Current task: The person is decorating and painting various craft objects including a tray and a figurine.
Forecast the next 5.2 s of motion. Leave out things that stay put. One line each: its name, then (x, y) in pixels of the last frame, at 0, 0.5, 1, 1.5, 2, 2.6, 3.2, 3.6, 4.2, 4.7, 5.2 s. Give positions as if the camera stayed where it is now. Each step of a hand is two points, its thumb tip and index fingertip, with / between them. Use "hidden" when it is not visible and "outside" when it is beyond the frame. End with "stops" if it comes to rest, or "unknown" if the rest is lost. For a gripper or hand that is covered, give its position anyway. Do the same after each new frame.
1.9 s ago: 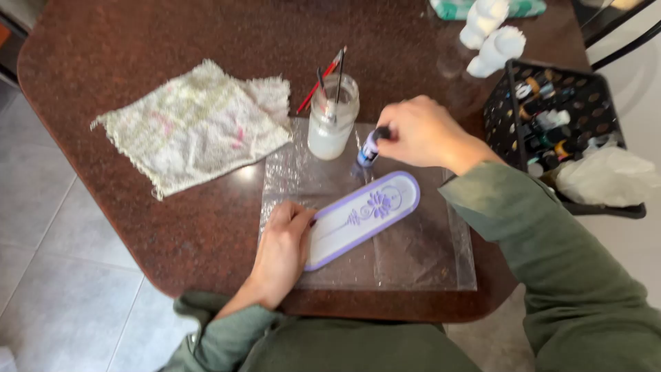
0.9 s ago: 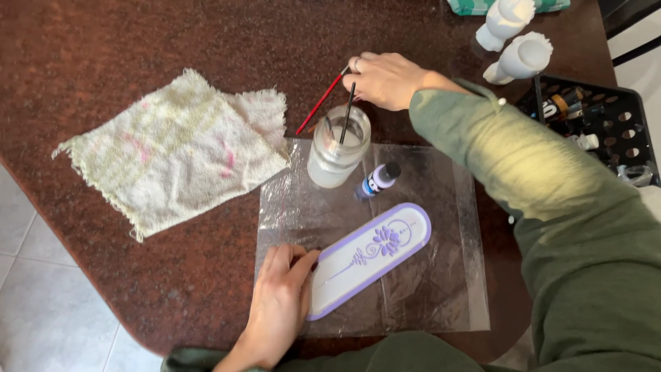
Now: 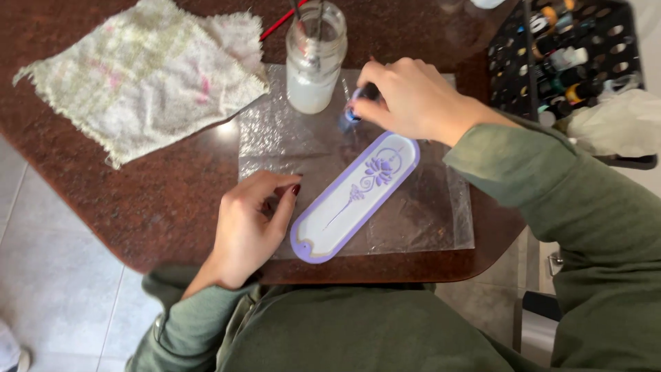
white and lilac oval tray with lotus design: (355, 195) (355, 195) (355, 195) (355, 195) (355, 195) (355, 195) (355, 195) (355, 195) (357, 205) (374, 195) (375, 192)
small lilac paint bottle: (357, 105) (325, 172) (327, 212) (310, 197) (309, 197) (294, 190) (291, 172) (280, 141) stops
black paint bottle cap: (370, 91) (358, 118) (345, 146) (332, 175) (331, 179) (358, 150) (340, 141) stops
orange-handled paintbrush: (398, 72) (385, 105) (385, 105) (385, 105) (385, 105) (385, 105) (385, 105) (401, 108) (474, 98) (469, 95) (462, 92)
left hand: (289, 192)/(293, 178) (323, 185)/(307, 168) (351, 234)/(346, 222) (336, 226)/(336, 214) (335, 219)/(332, 201) (306, 207)/(311, 205) (299, 187)/(295, 157) (287, 159)/(279, 124) (314, 277)/(300, 204) (352, 269)/(329, 212) (357, 273)/(336, 217)
right hand: (357, 116)/(368, 96) (315, 137)/(349, 147) (335, 175)/(347, 173) (339, 196)/(307, 150) (348, 180)/(333, 166) (358, 167)/(358, 144) (371, 145)/(360, 124) (407, 121)/(423, 107) (466, 106)/(464, 118) (450, 110)/(449, 123) (442, 106)/(444, 119)

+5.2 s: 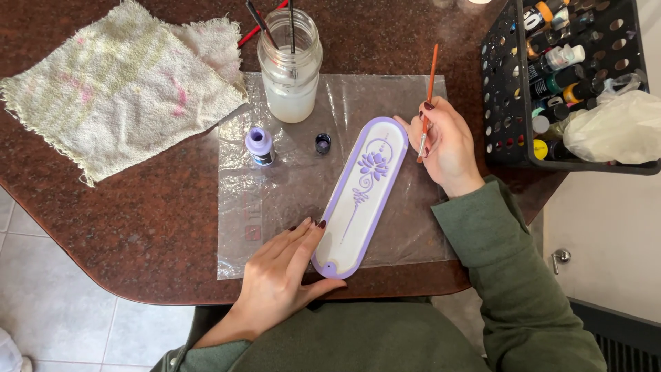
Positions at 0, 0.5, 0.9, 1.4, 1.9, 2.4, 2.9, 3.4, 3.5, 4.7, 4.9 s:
black paint bottle cap: (322, 144) (322, 144) (322, 144) (322, 144) (326, 144) (341, 165) (344, 170) (344, 171) (344, 171) (337, 179) (337, 180)
orange-handled paintbrush: (428, 103) (421, 106) (427, 109) (456, 104) (437, 106) (448, 131) (312, 207) (313, 194) (314, 192) (430, 162) (421, 163)
left hand: (340, 284)/(315, 228) (337, 282)/(314, 225) (335, 279)/(314, 229) (276, 222)/(288, 182) (327, 158)/(321, 129) (331, 180)/(334, 156) (335, 185)/(337, 157) (334, 185)/(337, 156) (334, 185)/(336, 157) (332, 191)/(334, 159) (333, 192)/(334, 160)
right hand: (428, 106)/(431, 119) (424, 110)/(421, 121) (425, 109)/(422, 118) (434, 117)/(427, 126) (423, 122)/(426, 132) (450, 132)/(450, 131) (365, 191)/(371, 187) (360, 187)/(363, 184) (362, 186)/(366, 182) (432, 161)/(429, 156) (429, 160)/(426, 156)

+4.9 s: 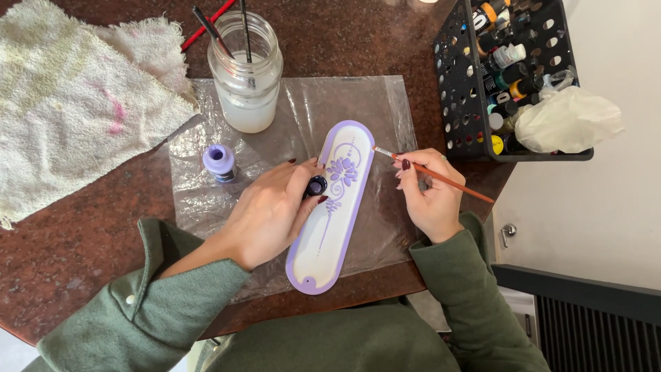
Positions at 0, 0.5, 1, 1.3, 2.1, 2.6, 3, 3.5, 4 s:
black paint bottle cap: (316, 186) (318, 185) (319, 185) (319, 185) (319, 185) (319, 185) (317, 186) (313, 175) (299, 166)
orange-handled paintbrush: (434, 175) (432, 176) (434, 177) (437, 177) (442, 170) (442, 168) (438, 167) (461, 167) (431, 276)
left hand: (316, 200)/(316, 167) (318, 198)/(317, 170) (320, 200)/(317, 172) (320, 200)/(317, 172) (321, 200)/(317, 170) (320, 200)/(317, 172) (319, 201)/(316, 172) (312, 189)/(311, 154) (296, 174)/(293, 153)
right hand: (406, 162)/(403, 158) (408, 164)/(405, 158) (409, 163)/(406, 159) (408, 164)/(406, 160) (412, 159)/(408, 155) (414, 157)/(409, 155) (409, 156)/(405, 152) (429, 160)/(424, 159) (402, 262)/(389, 261)

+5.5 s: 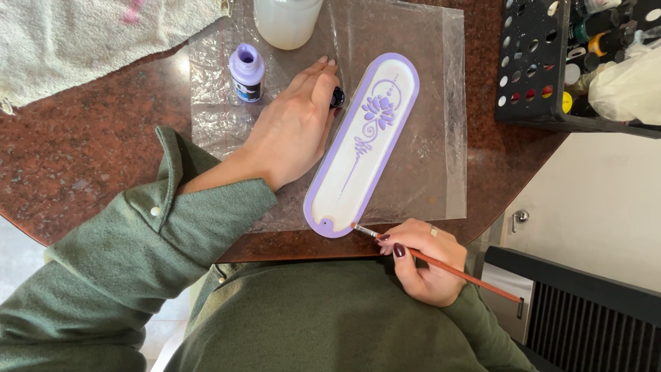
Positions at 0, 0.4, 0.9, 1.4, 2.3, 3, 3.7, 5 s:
orange-handled paintbrush: (437, 263) (480, 249) (488, 218) (484, 212) (484, 216) (492, 132) (472, 133) (524, 141)
left hand: (327, 110)/(330, 80) (327, 111)/(328, 86) (344, 221)/(332, 136) (336, 228)/(301, 182) (333, 231)/(296, 186) (329, 231)/(303, 183) (326, 227)/(300, 179) (329, 251)/(299, 185)
right hand: (399, 239)/(391, 235) (434, 228)/(418, 223) (475, 206)/(466, 197) (471, 200)/(462, 191) (470, 204)/(461, 197) (460, 117)/(460, 108) (443, 116)/(444, 103) (504, 134)/(487, 129)

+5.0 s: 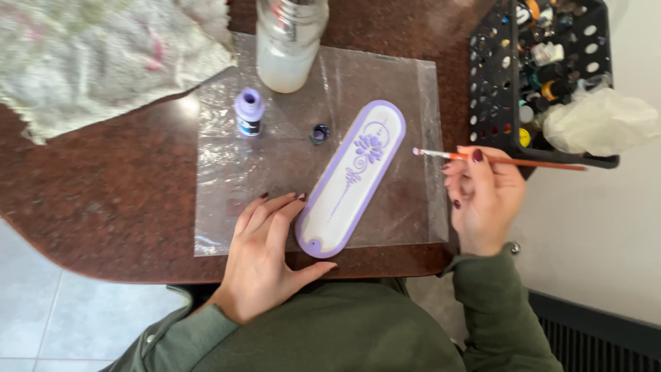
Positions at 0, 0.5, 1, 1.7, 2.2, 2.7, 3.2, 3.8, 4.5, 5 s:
white and lilac oval tray with lotus design: (351, 179) (351, 179) (351, 179) (351, 179) (351, 179) (355, 165) (337, 150) (343, 152) (315, 215) (24, 215)
orange-handled paintbrush: (499, 160) (480, 190) (430, 251) (422, 262) (434, 259) (474, 246) (485, 237) (486, 233) (595, 203) (589, 180)
left hand: (327, 264)/(299, 203) (305, 261)/(287, 202) (316, 250)/(297, 195) (316, 250)/(295, 197) (318, 251)/(297, 196) (334, 234)/(303, 186) (313, 220)/(274, 160) (321, 225)/(292, 159) (237, 326)/(221, 219) outside
right hand: (480, 155)/(466, 151) (456, 181)/(455, 175) (391, 240)/(388, 237) (382, 248)/(381, 246) (390, 248)/(389, 242) (451, 230)/(450, 223) (470, 225)/(467, 216) (469, 220)/(467, 210) (625, 256)/(601, 223) (576, 155)/(549, 123)

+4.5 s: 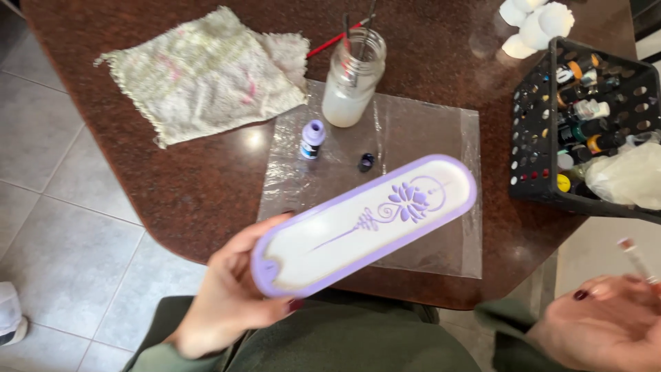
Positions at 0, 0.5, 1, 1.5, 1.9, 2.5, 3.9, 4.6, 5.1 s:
white and lilac oval tray with lotus design: (365, 225) (188, 184) (185, 106) (209, 107) (205, 107) (204, 107) (204, 107) (204, 107) (219, 105)
orange-handled paintbrush: (640, 267) (604, 221) (558, 243) (530, 229) (536, 44) (386, 56) (391, 56) (391, 44) (393, 53)
left hand: (287, 309)/(287, 221) (114, 323)/(56, 218) (184, 166)/(138, 125) (206, 177)/(170, 146) (204, 181)/(170, 147) (195, 174)/(137, 132) (203, 83)/(172, 50) (174, 64)/(175, 64) (250, 107)/(191, 46)
right hand: outside/(648, 289) (590, 198)/(569, 172) (545, 214)/(531, 207) (524, 212)/(512, 193) (522, 37)/(517, 40) (393, 25)/(392, 33) (396, 34)/(395, 39) (402, 16)/(402, 23) (396, 29)/(397, 35)

